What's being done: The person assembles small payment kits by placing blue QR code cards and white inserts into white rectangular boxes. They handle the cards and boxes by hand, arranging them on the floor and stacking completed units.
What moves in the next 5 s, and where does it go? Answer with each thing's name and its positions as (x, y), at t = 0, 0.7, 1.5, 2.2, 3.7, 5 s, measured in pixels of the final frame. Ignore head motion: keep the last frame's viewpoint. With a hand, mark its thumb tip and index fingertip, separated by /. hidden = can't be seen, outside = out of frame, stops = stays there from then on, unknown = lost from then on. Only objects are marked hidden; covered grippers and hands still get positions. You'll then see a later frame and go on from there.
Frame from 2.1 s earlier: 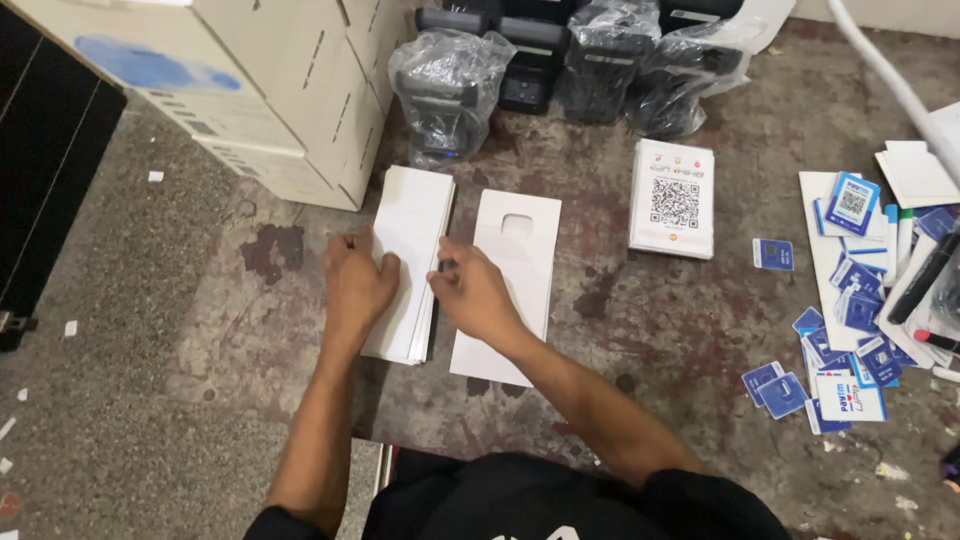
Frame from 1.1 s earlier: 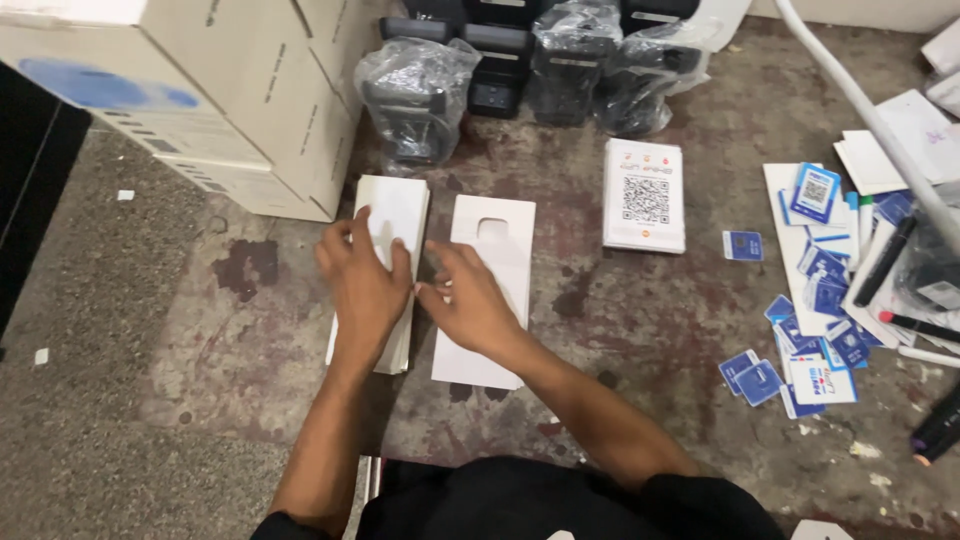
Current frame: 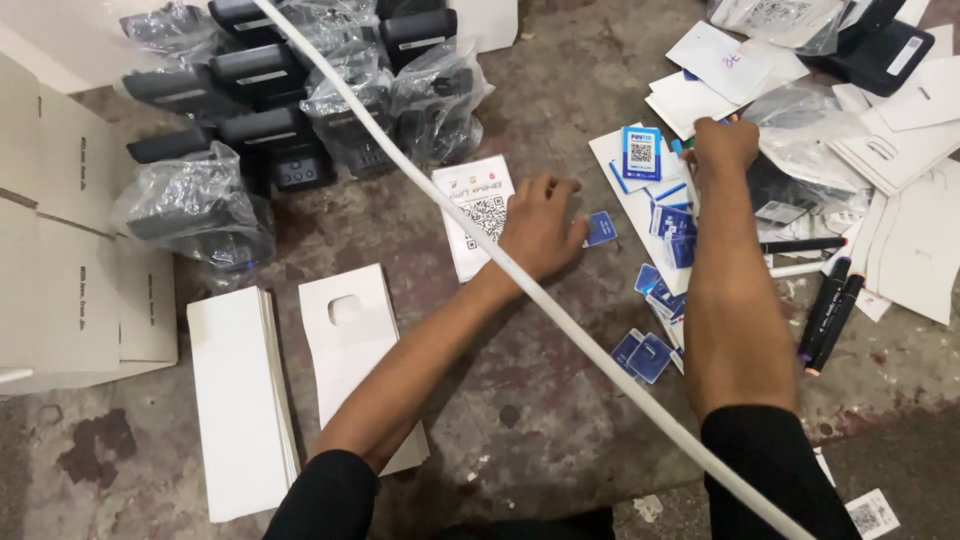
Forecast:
long white insert sheet: (690, 105) (641, 130) (518, 196) (469, 191) (488, 283) (251, 381)
long white insert sheet: (765, 72) (765, 72) (701, 100) (715, 56) (482, 281) hidden
left hand: (585, 221)/(577, 185) (555, 180)/(550, 186) (494, 231)/(500, 217) (442, 226)/(447, 204) (422, 336)/(422, 306) (184, 413)/(152, 380)
right hand: (703, 118)/(706, 124) (649, 183)/(650, 194) (668, 135)/(693, 120) (739, 97)/(736, 98) (486, 317)/(482, 287) (235, 415)/(224, 381)

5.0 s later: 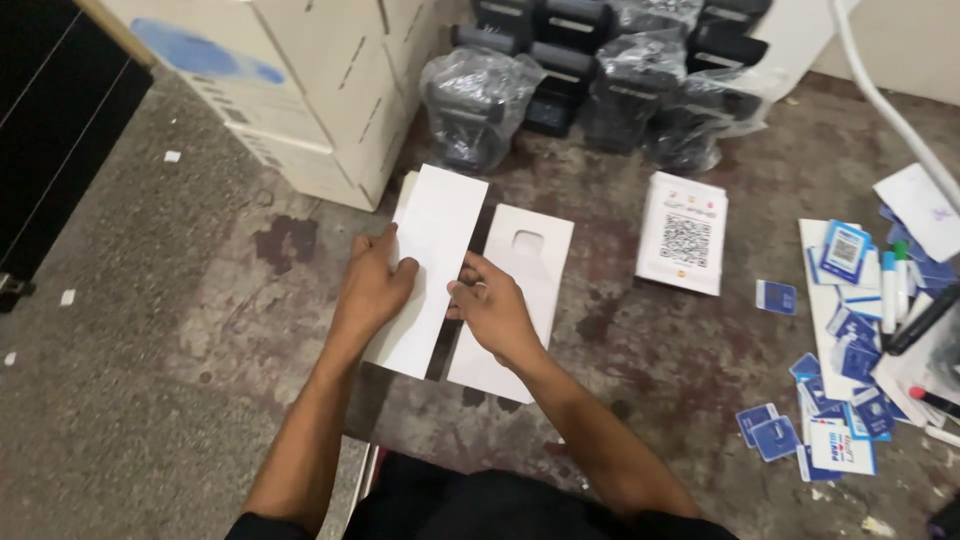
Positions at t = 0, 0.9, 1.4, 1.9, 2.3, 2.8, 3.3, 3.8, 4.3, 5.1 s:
blue Paytm QR card stack: (845, 251) (845, 251) (845, 251) (845, 251) (845, 251) (868, 255) (858, 254) (761, 282) (762, 352) (777, 357)
bunch of small dark blue cards: (766, 432) (766, 432) (766, 432) (766, 432) (766, 432) (766, 432) (766, 432) (769, 432) (772, 433) (806, 403)
left hand: (408, 262)/(392, 224) (403, 259)/(389, 230) (403, 256)/(391, 231) (576, 246)/(564, 197) (775, 283)/(782, 247) (820, 292)/(827, 269) (836, 289)/(833, 269) (822, 293)/(816, 283) (814, 372)/(789, 374) (837, 394)/(822, 371)
right hand: (449, 284)/(446, 255) (430, 288)/(451, 254) (427, 289)/(451, 248) (573, 263)/(589, 229) (759, 285)/(769, 274) (890, 276)/(909, 274) (869, 252)/(898, 252) (774, 337)/(801, 306) (783, 458)/(829, 417) (808, 408)/(841, 397)

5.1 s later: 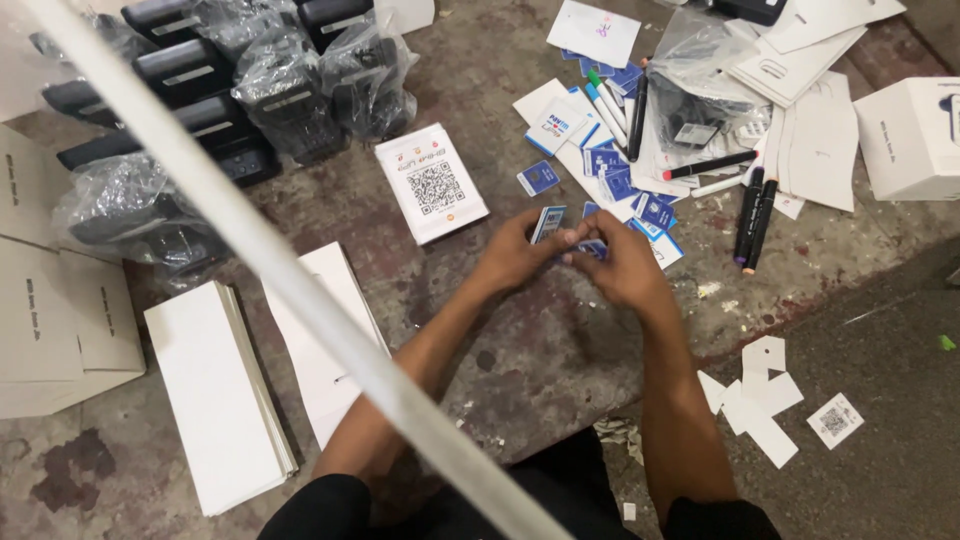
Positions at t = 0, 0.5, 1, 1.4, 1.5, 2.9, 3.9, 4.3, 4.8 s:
blue Paytm QR card stack: (547, 225) (475, 214) (486, 200) (474, 230) (453, 250) (422, 292) (406, 308) (361, 358) (286, 370)
bunch of small dark blue cards: (593, 240) (507, 205) (563, 220) (498, 243) hidden hidden hidden hidden hidden
left hand: (574, 236)/(564, 221) (489, 224)/(497, 225) (496, 203)/(498, 197) (479, 239)/(473, 218) (462, 254)/(443, 235) (379, 307)/(385, 297) (362, 335)/(364, 319) (315, 386)/(314, 365) (232, 416)/(203, 396)
right hand: (569, 259)/(582, 233) (490, 237)/(485, 188) (568, 227)/(577, 207) (498, 264)/(501, 224) (466, 269)/(460, 241) (419, 300)/(412, 291) (407, 314)/(402, 303) (364, 368)/(353, 359) (284, 387)/(281, 375)

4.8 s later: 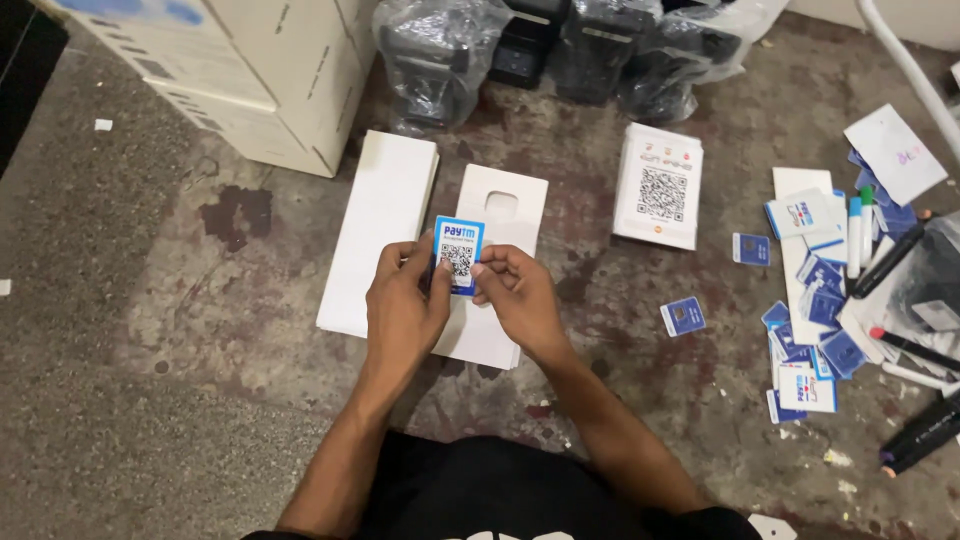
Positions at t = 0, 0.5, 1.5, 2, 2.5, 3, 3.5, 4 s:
blue Paytm QR card stack: (458, 255) (424, 261) (302, 220) (309, 218) (303, 215) (303, 228) stops
left hand: (446, 265)/(433, 233) (438, 293)/(388, 241) (304, 245)/(264, 217) (310, 248)/(266, 215) (300, 216)/(261, 191) (634, 290)/(634, 250) (719, 331)/(728, 322) (715, 319)/(727, 309)
right hand: (477, 271)/(475, 259) (437, 279)/(436, 270) (384, 283)/(383, 274) (355, 292)/(353, 284) (415, 295)/(413, 284) (639, 297)/(638, 288) (782, 335)/(795, 327) (792, 332)/(840, 331)

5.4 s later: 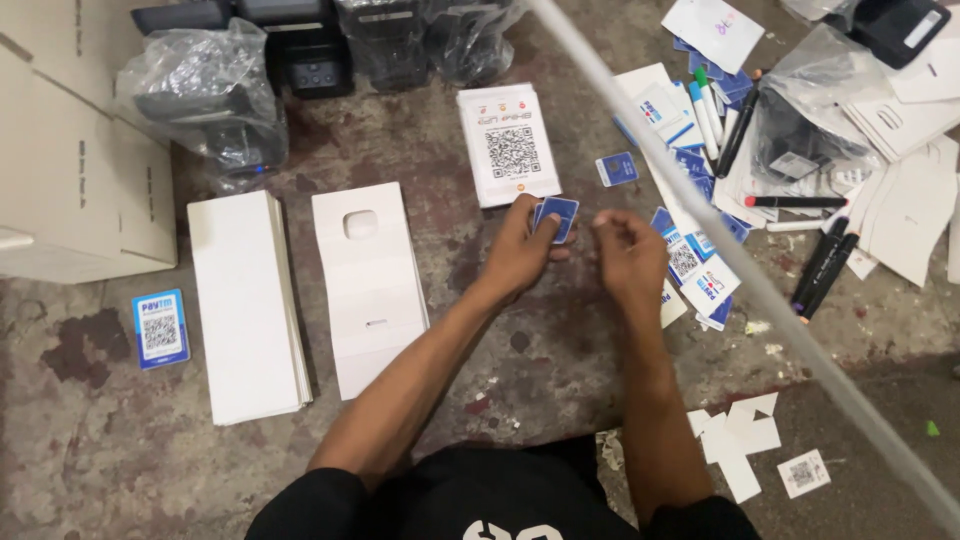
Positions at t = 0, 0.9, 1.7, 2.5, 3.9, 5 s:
small dark blue card: (617, 170) (532, 218) hidden hidden hidden hidden
stack of small blue SIM cards: (555, 219) (534, 220) (569, 225) (586, 194) (481, 241) (462, 253)
left hand: (555, 215)/(556, 208) (550, 227)/(556, 207) (580, 234)/(587, 219) (601, 203)/(604, 184) (468, 264)/(446, 222) (458, 257)/(423, 172)
right hand: (601, 221)/(603, 217) (563, 215)/(562, 202) (685, 174)/(691, 170) (615, 186)/(608, 187) (486, 257)/(487, 221) (458, 301)/(457, 223)

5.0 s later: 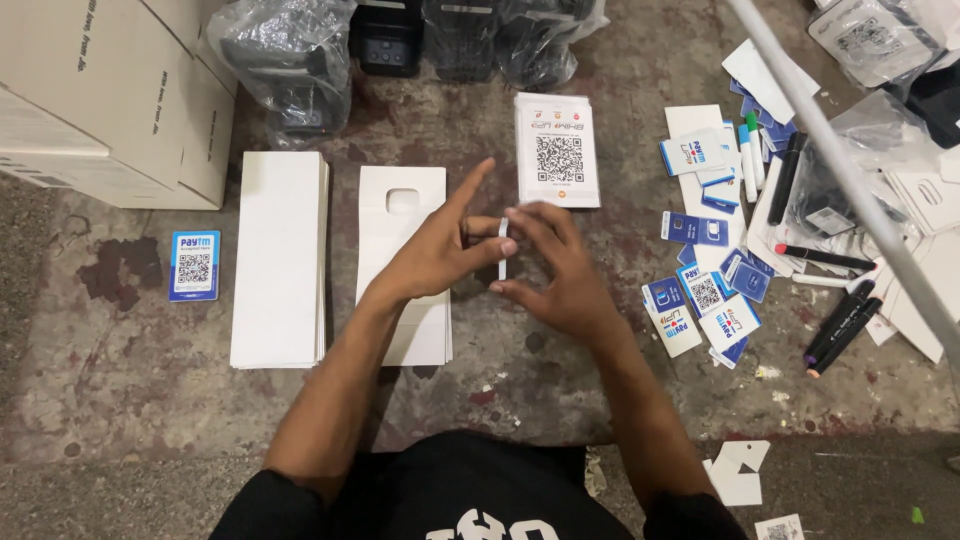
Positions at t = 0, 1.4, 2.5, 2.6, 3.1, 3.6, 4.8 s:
stack of small blue SIM cards: (502, 247) (471, 231) (206, 269) (206, 270) (307, 210) (402, 133) (496, 207)
left hand: (506, 248)/(486, 163) (474, 233)/(475, 219) (226, 272)/(209, 257) (224, 273)/(206, 259) (328, 224)/(293, 202) (391, 140)/(395, 117) (480, 215)/(482, 199)
right hand: (496, 290)/(514, 214) (471, 259)/(473, 195) (332, 272)/(322, 233) (332, 270)/(323, 237) (421, 214)/(421, 196) (490, 223)/(492, 208) (568, 233)/(572, 222)

